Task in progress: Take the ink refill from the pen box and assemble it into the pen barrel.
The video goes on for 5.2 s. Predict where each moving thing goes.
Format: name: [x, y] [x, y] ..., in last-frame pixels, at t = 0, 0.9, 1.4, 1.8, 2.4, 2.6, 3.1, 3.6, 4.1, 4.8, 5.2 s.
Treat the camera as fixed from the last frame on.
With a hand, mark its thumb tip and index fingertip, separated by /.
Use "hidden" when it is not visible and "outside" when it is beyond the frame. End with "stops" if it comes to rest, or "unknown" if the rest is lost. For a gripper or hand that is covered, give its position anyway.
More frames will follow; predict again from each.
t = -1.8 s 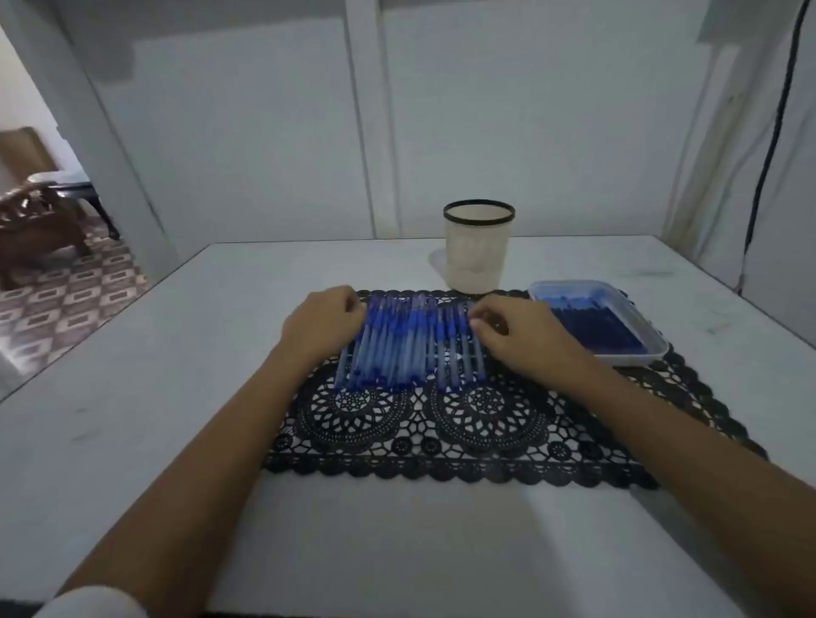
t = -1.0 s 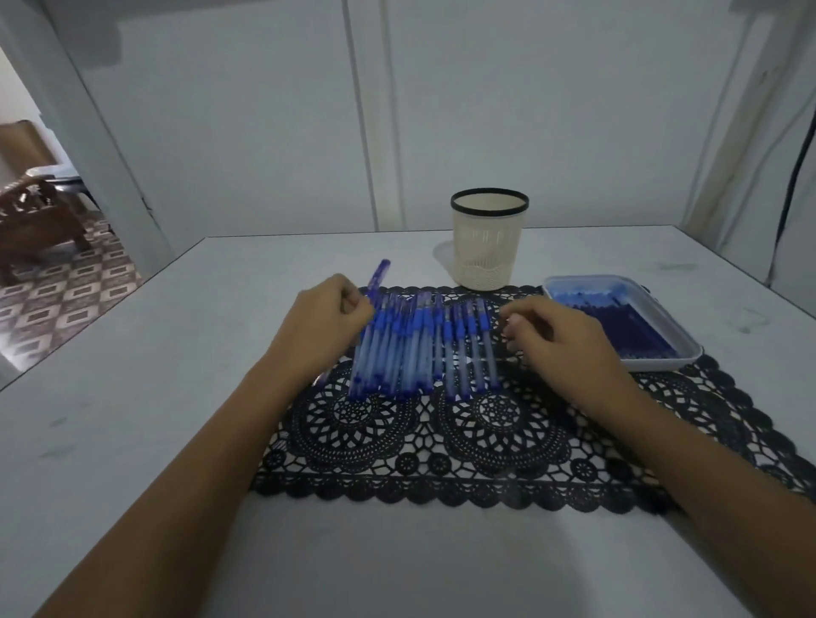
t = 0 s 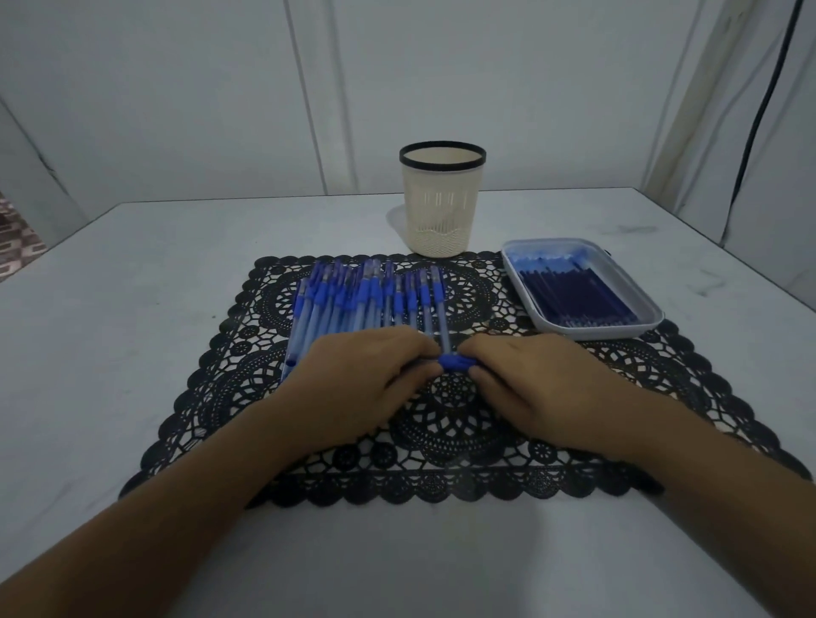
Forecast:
blue pen with rubber grip: [414, 363] [404, 341] [417, 343] [410, 345] [409, 344] [409, 346] [409, 343] [409, 344] [401, 340] [394, 332] [405, 342]
clear blue pen cap: [469, 363] [498, 337] hidden hidden hidden hidden hidden hidden [501, 352] stops
silver pen tip cone: hidden [471, 333] [486, 337] [481, 338] [483, 338] [485, 340] [486, 333] [485, 336] [495, 321] hidden hidden
left hand: [443, 358]/[445, 362] [421, 344]/[421, 337] [437, 342]/[443, 344] [433, 338]/[440, 343] [426, 346]/[436, 337] [427, 348]/[436, 341] [424, 345]/[431, 338] [425, 346]/[430, 337] [420, 341]/[424, 329] [417, 332]/[416, 324] [424, 343]/[428, 333]
right hand: [465, 367]/[458, 368] [497, 329]/[474, 299] [483, 334]/[481, 355] [482, 339]/[471, 346] [474, 341]/[471, 344] [469, 351]/[468, 340] [478, 345]/[476, 332] [476, 333]/[466, 323] [486, 330]/[482, 319] [481, 355]/[464, 321] [475, 325]/[467, 325]

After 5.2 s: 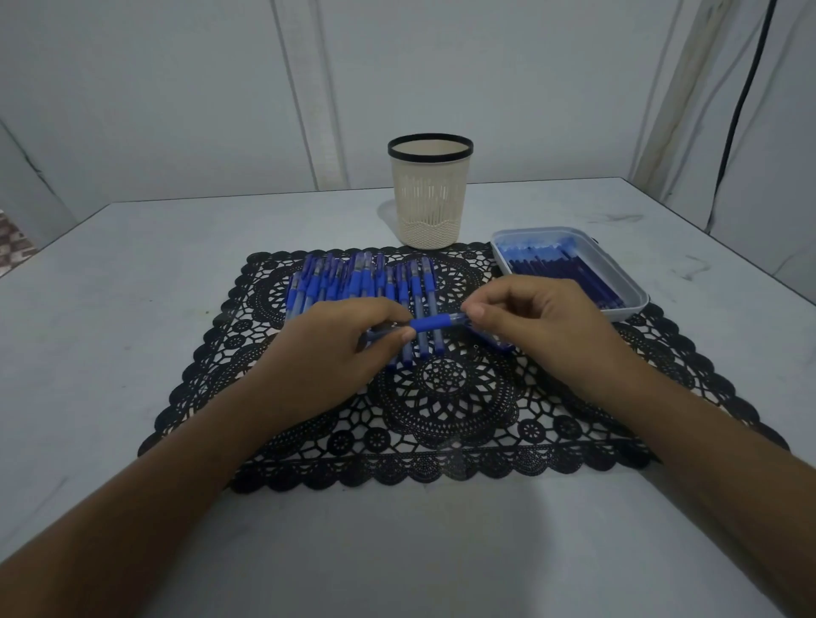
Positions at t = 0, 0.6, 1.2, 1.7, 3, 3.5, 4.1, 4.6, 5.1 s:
blue pen with rubber grip: [395, 329] [363, 307] [365, 310] [369, 310] [381, 325] [395, 326] [387, 322] [394, 324] [401, 328]
silver pen tip cone: hidden hidden hidden hidden hidden hidden hidden [492, 298] [477, 318]
empty clear ink refill: [459, 319] [518, 249] [487, 272] stops
blue ink refill: hidden hidden hidden [541, 259] [467, 311] [452, 316] [447, 310] [454, 312] hidden
left hand: [413, 329]/[418, 320] [377, 306]/[383, 302] [382, 308]/[388, 304] [384, 309]/[390, 305] [402, 324]/[405, 317] [414, 327]/[421, 319] [407, 321]/[414, 313] [412, 323]/[416, 313] [421, 326]/[426, 320]
right hand: [464, 311]/[456, 310] [580, 240]/[577, 236] [552, 246]/[550, 250] [547, 266]/[563, 276] [526, 296]/[505, 292] [502, 303]/[497, 304] [474, 358]/[463, 343] [487, 311]/[484, 293] [475, 314]/[468, 327]

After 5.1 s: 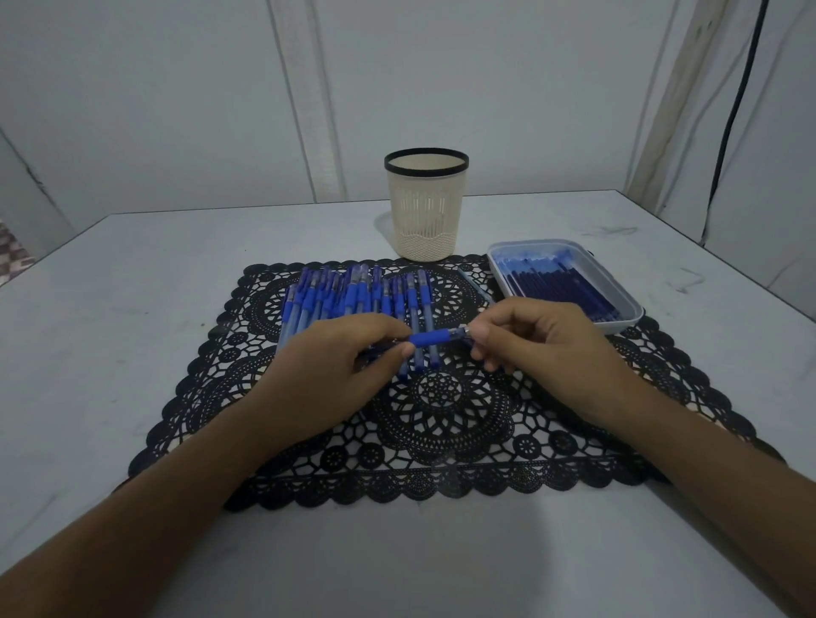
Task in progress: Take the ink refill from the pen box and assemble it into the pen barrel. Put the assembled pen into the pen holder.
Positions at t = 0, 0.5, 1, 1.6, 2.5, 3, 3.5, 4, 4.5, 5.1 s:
blue pen with rubber grip: [395, 343] [399, 347] [401, 349] [401, 351] [380, 335] [385, 338] [397, 341] [394, 346] [374, 84] [420, 152]
clear blue pen cap: hidden hidden hidden hidden [488, 330] [488, 326] [475, 331] [464, 329] [377, 5] [421, 116]
silver pen tip cone: [472, 333] [474, 335] [475, 339] [474, 343] [449, 324] [453, 330] hidden hidden hidden hidden
left hand: [415, 341]/[421, 334] [419, 346]/[426, 342] [420, 349]/[428, 345] [421, 351]/[427, 346] [399, 337]/[403, 324] [403, 341]/[407, 327] [417, 338]/[424, 328] [435, 349]/[440, 316] [384, 62]/[383, 54] [410, 149]/[414, 136]
right hand: [470, 329]/[463, 341] [471, 336]/[462, 332] [467, 340]/[461, 337] [462, 350]/[461, 343] [483, 338]/[476, 320] [480, 336]/[468, 319] [464, 339]/[451, 319] [453, 340]/[443, 320] [454, 358]/[445, 312] [454, 355]/[443, 312]

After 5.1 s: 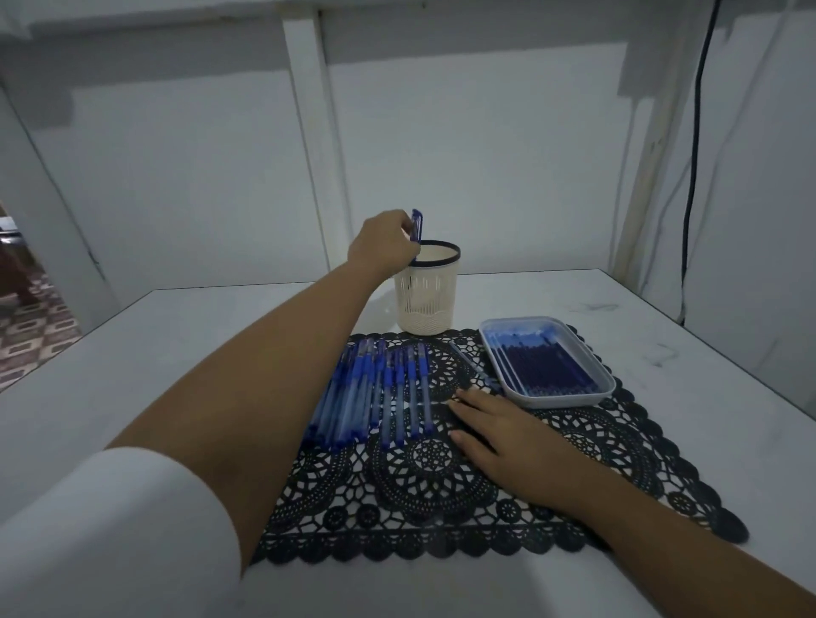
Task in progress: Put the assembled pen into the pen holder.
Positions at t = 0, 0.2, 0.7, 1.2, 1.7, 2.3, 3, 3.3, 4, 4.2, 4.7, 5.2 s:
blue pen with rubber grip: [416, 252] [422, 277] stops
clear blue pen cap: [417, 224] [429, 249] stops
blue pen with rubber grip: [299, 399] [299, 399] [299, 399] [295, 399] [350, 369] [400, 431] [404, 432] [410, 429] [391, 404] [396, 403] [403, 408] [402, 409]
clear blue pen cap: hidden hidden hidden hidden [403, 344] [460, 431] [462, 436] [466, 433] [469, 419] stops
silver pen tip cone: hidden hidden hidden hidden hidden hidden hidden hidden [450, 399] [454, 397] [461, 407] [467, 406]
left hand: [410, 245]/[413, 234] [415, 250]/[413, 242] [323, 351]/[311, 350] [303, 369]/[294, 384] [372, 360]/[379, 349] [436, 429]/[436, 431] [437, 429]/[434, 432] [442, 425]/[433, 431] [411, 404]/[405, 402] [416, 403]/[414, 399] [420, 401]/[435, 395] [421, 403]/[433, 397]
right hand: [444, 424]/[437, 384] [446, 425]/[436, 384] [445, 427]/[433, 384] [443, 427]/[431, 384] [461, 392]/[458, 347] [446, 437]/[454, 436] [441, 440]/[446, 441] [442, 432]/[445, 439] [471, 422]/[450, 388] [455, 391]/[449, 400] [459, 408]/[458, 413] [453, 412]/[455, 413]

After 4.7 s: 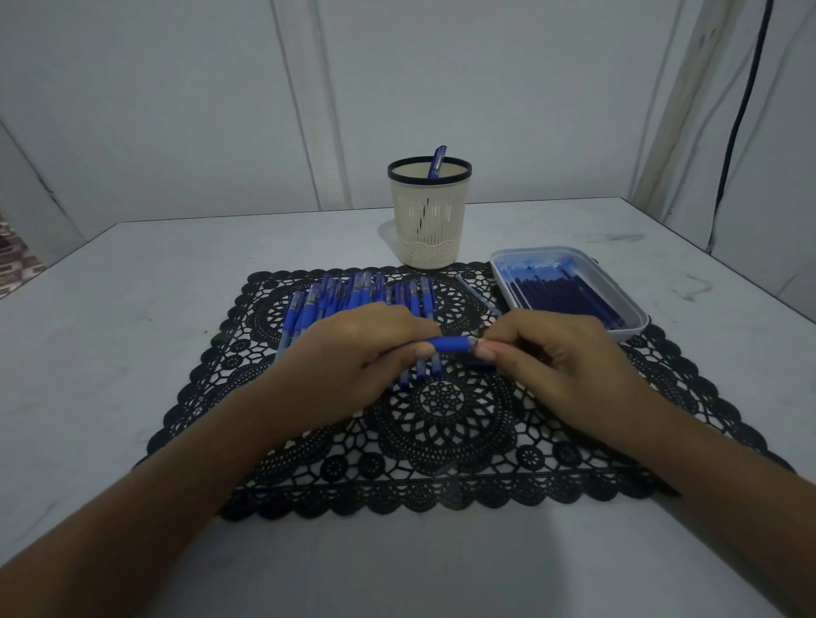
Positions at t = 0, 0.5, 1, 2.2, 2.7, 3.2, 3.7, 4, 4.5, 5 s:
blue pen with rubber grip: [412, 345] [410, 346] [412, 350] [378, 325] [385, 330] [385, 334] [352, 315] [363, 318] stops
empty clear ink refill: hidden hidden hidden [442, 315] [449, 324] [455, 327] [497, 286] [470, 301] stops
blue ink refill: hidden hidden hidden hidden hidden hidden hidden hidden [549, 292] [540, 277]
left hand: [430, 337]/[446, 332] [432, 340]/[444, 334] [432, 346]/[442, 341] [397, 323]/[408, 313] [406, 329]/[416, 319] [406, 331]/[416, 324] [372, 313]/[376, 304] [382, 317]/[385, 308] stops
right hand: [478, 345]/[475, 351] [470, 351]/[472, 351] [468, 333]/[470, 359] [487, 363]/[468, 359] [483, 346]/[471, 335] [495, 313]/[487, 321] [541, 283]/[538, 287] [497, 316]/[500, 311] [541, 303]/[565, 315] [562, 291]/[569, 302]

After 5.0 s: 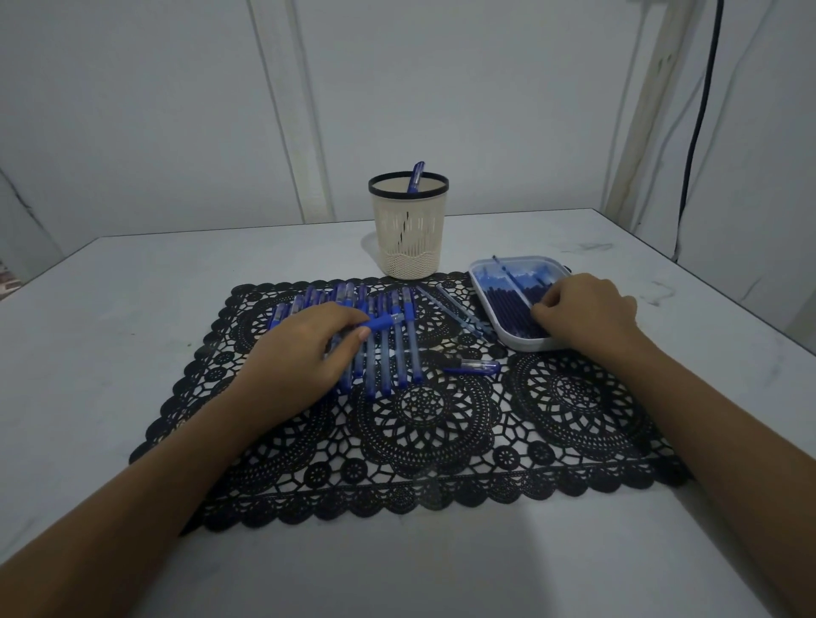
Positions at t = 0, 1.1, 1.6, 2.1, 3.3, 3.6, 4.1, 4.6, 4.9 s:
blue pen with rubber grip: [349, 331] [347, 330] [375, 338] [370, 337] [380, 344] [390, 350] stops
blue ink refill: [516, 285] [448, 318] [429, 327] [428, 327] [438, 335] hidden hidden hidden hidden
left hand: [367, 330]/[371, 318] [367, 327]/[374, 319] [395, 333]/[405, 325] [390, 332]/[402, 322] [401, 339]/[411, 330] [410, 345]/[418, 334] stops
right hand: [537, 298]/[544, 309] [500, 315]/[491, 312] [461, 323]/[451, 312] [482, 322]/[463, 314] [457, 338]/[446, 327] [458, 325]/[444, 347] [459, 333]/[459, 361] [452, 353]/[450, 359] [454, 359]/[442, 344]

